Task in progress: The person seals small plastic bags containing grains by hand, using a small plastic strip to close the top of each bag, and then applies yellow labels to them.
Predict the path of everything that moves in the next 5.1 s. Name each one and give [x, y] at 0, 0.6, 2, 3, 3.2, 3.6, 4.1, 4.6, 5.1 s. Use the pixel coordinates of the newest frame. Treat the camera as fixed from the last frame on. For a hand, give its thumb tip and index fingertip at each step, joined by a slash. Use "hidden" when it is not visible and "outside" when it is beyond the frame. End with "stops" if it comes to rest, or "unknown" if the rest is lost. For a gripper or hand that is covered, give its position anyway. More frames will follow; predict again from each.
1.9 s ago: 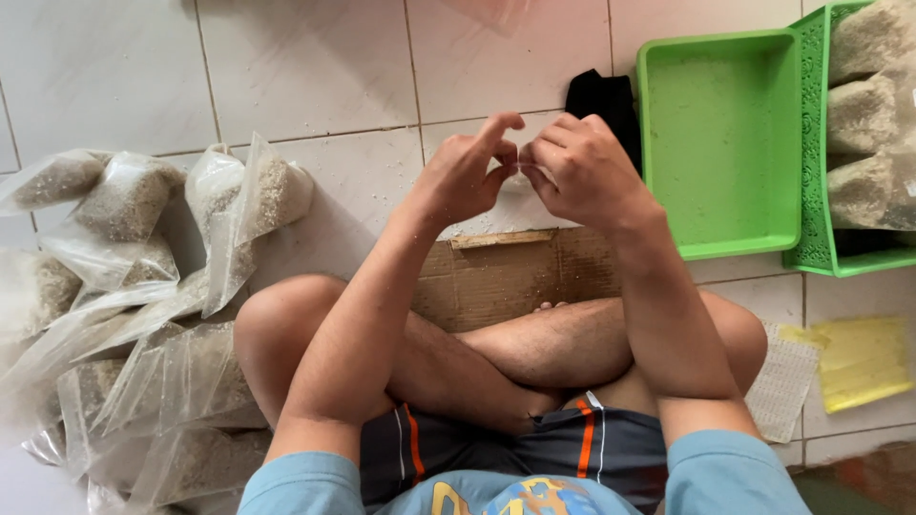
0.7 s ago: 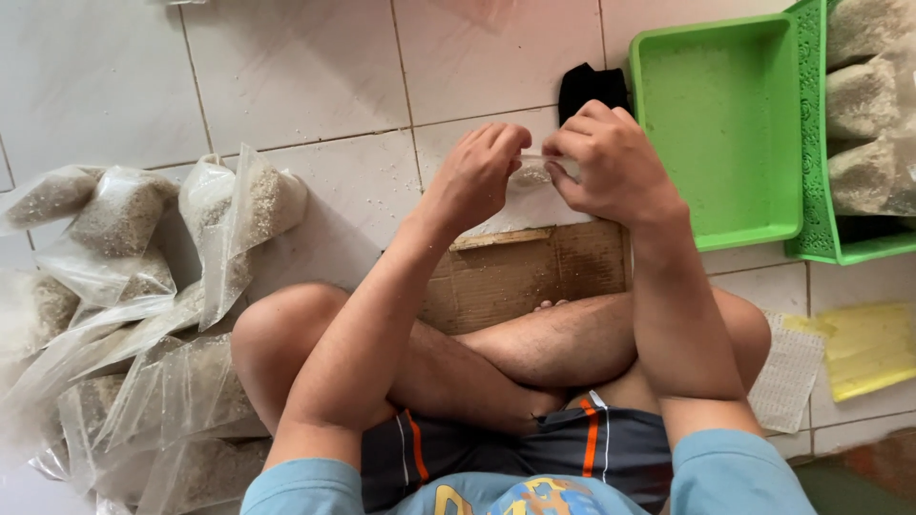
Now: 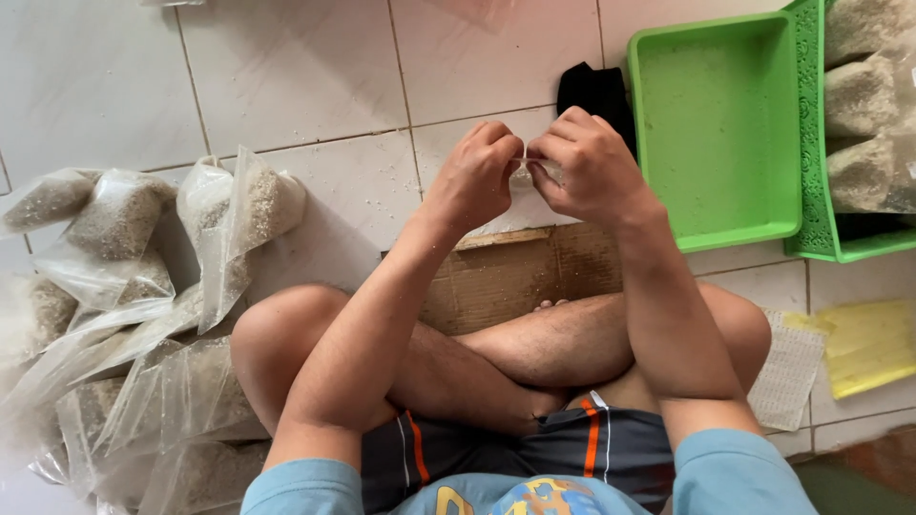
right hand: [528, 161]/[538, 162] [546, 165]/[555, 162] [535, 162]/[537, 159] [543, 168]/[553, 169] [539, 174]/[549, 168] [542, 167]/[544, 165] [547, 167]/[551, 168] [558, 191]/[558, 176] [556, 179]/[555, 140]

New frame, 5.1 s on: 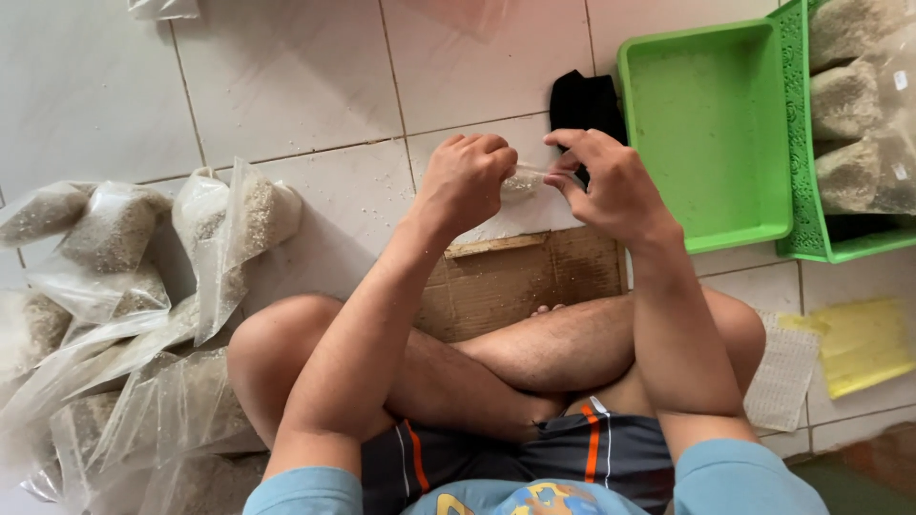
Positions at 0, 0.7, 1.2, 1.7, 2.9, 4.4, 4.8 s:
small clear zip bag of grains: [522, 186] [522, 184] [510, 177] [510, 183] [517, 187] [499, 215] [483, 194]
black cloth: [585, 104] [585, 104] [585, 104] [585, 104] [585, 104] [535, 120] [519, 136]
left hand: [508, 165]/[505, 173] [512, 164]/[504, 174] [515, 152]/[470, 129] [512, 148]/[471, 127] [486, 163]/[484, 123] [494, 169]/[521, 153] [462, 128]/[512, 139]
right hand: [547, 181]/[545, 142] [535, 170]/[541, 140] [545, 164]/[538, 156] [536, 175]/[545, 165] [547, 166]/[547, 145] [513, 185]/[508, 125] [527, 150]/[512, 139]

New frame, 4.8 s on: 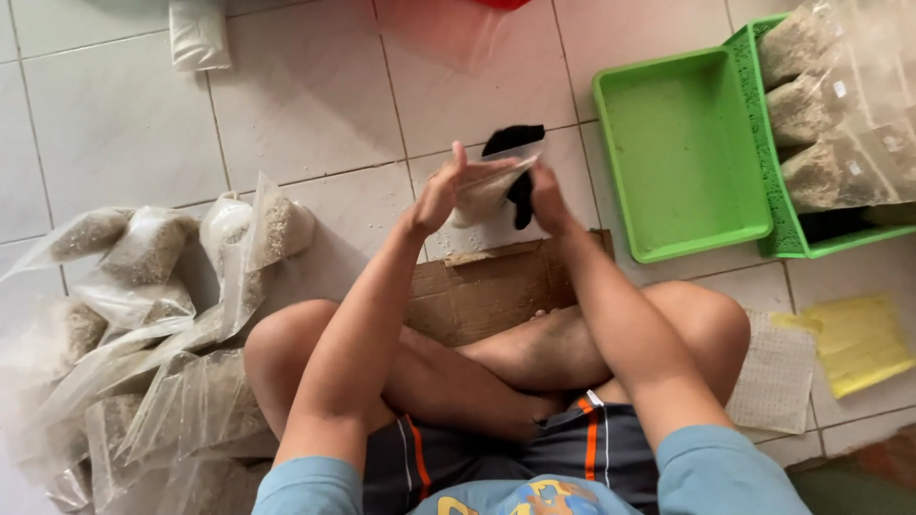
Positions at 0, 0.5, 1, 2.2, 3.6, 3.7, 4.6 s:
small clear zip bag of grains: [482, 196] [471, 214] [465, 212] [454, 154] [437, 145] [444, 147] [436, 155]
black cloth: [515, 154] [471, 162] [484, 161] [485, 223] [499, 197] [508, 179] [513, 164]
left hand: [460, 135]/[506, 150] [421, 154]/[416, 145] [423, 146]/[438, 137] [492, 175]/[431, 124] [418, 141]/[437, 115] [422, 144]/[444, 116] [398, 147]/[413, 125]
right hand: [524, 168]/[510, 160] [515, 158]/[454, 160] [474, 187]/[469, 175] [496, 172]/[491, 202] [510, 155]/[503, 177] [511, 156]/[508, 178] [501, 177]/[503, 178]

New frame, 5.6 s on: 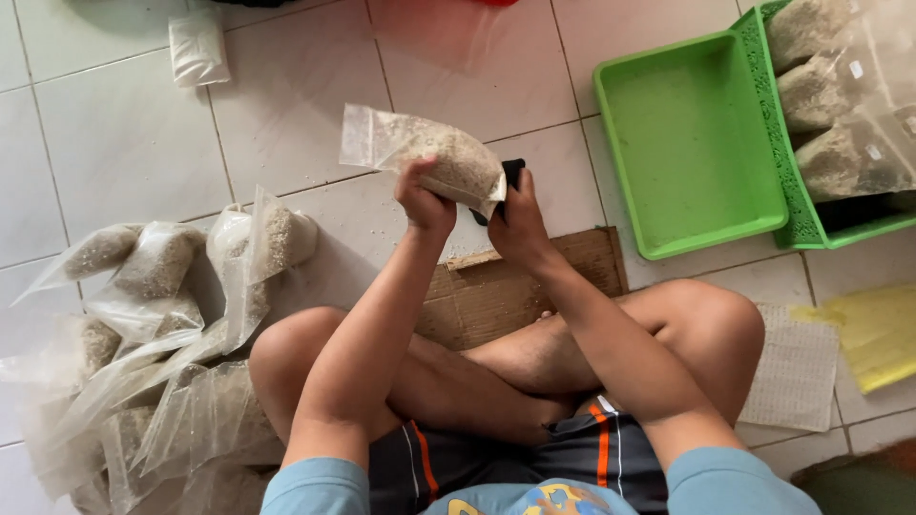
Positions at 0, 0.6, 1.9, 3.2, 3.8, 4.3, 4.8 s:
small clear zip bag of grains: [437, 157] [436, 152] [477, 195] stops
black cloth: [507, 180] [533, 173] [555, 197] stops
yellow-backed sheet of white labels: [793, 369] [793, 369] [790, 358] outside outside [719, 421] [727, 443]
left hand: [426, 164]/[424, 143] [472, 159]/[413, 143] [445, 173]/[452, 170] [614, 401]/[637, 378] [727, 506]/[754, 432] [687, 453]/[678, 420] [657, 447]/[666, 438]
right hand: [492, 203]/[482, 183] [547, 170]/[545, 168] [818, 367]/[852, 369] outside [912, 482]/[902, 479] [780, 412]/[831, 388] [693, 456]/[720, 443]

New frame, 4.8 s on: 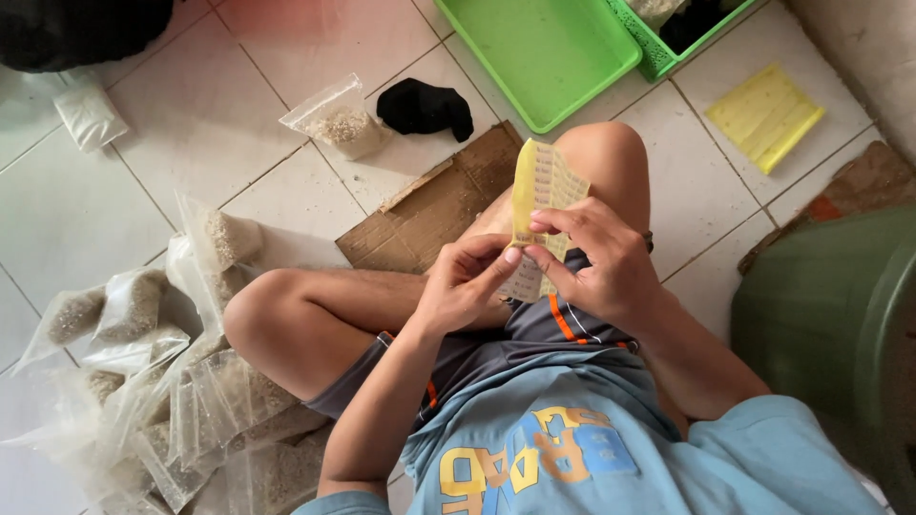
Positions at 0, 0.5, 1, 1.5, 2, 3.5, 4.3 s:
yellow-backed sheet of white labels: [542, 215] [522, 242] [510, 237] [498, 223] [498, 234] [507, 283] [517, 243]
left hand: [519, 258]/[528, 251] [518, 264]/[521, 268] [517, 271]/[520, 272] [492, 248]/[489, 242] [496, 257]/[502, 256] [493, 268]/[503, 274] [500, 261]/[504, 267]
right hand: [526, 241]/[531, 214] [526, 255]/[519, 242] [521, 267]/[517, 254] [558, 194]/[574, 175] [501, 251]/[498, 242] [506, 283]/[502, 246] [505, 267]/[507, 264]

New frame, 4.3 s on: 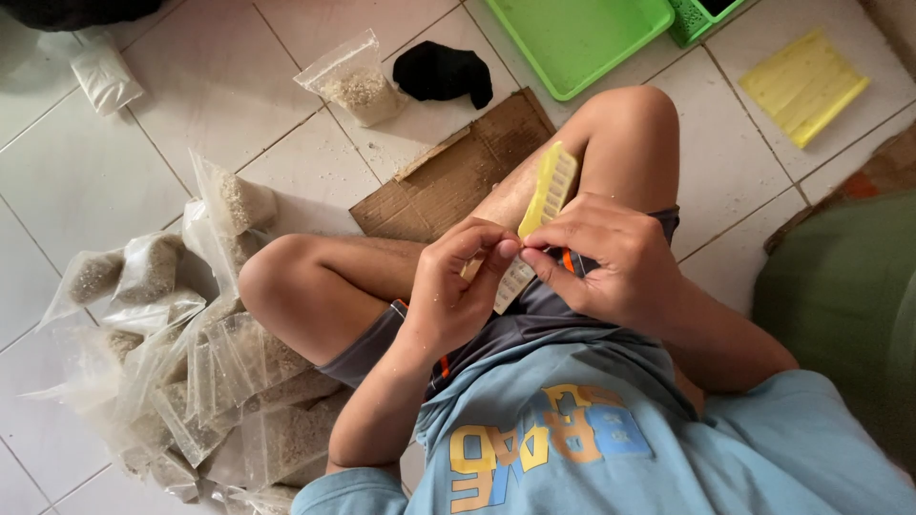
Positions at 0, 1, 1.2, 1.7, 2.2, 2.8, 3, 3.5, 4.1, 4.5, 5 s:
yellow-backed sheet of white labels: [535, 222] [537, 233] [530, 227] [437, 196] [476, 232] [909, 57] [879, 121] [740, 184] stops
small white sticker label: hidden hidden hidden hidden [657, 162] [657, 162] [657, 162] [657, 162] [642, 172] [639, 171] [607, 140]
left hand: [517, 241]/[521, 247] [519, 245]/[525, 249] [508, 237]/[517, 243] [405, 210]/[421, 214] [436, 241]/[445, 238] [357, 187]/[349, 155] [342, 167]/[341, 145] [350, 173]/[347, 166] [352, 175]/[347, 168] [354, 173]/[349, 166] [338, 145]/[300, 119]
right hand: [523, 247]/[525, 244] [535, 242]/[539, 249] [548, 230]/[546, 233] [654, 142]/[657, 147] [612, 192]/[624, 124] outside outside [742, 143]/[775, 115] [644, 180]/[649, 166] [644, 182]/[652, 174] [634, 150]/[630, 133]

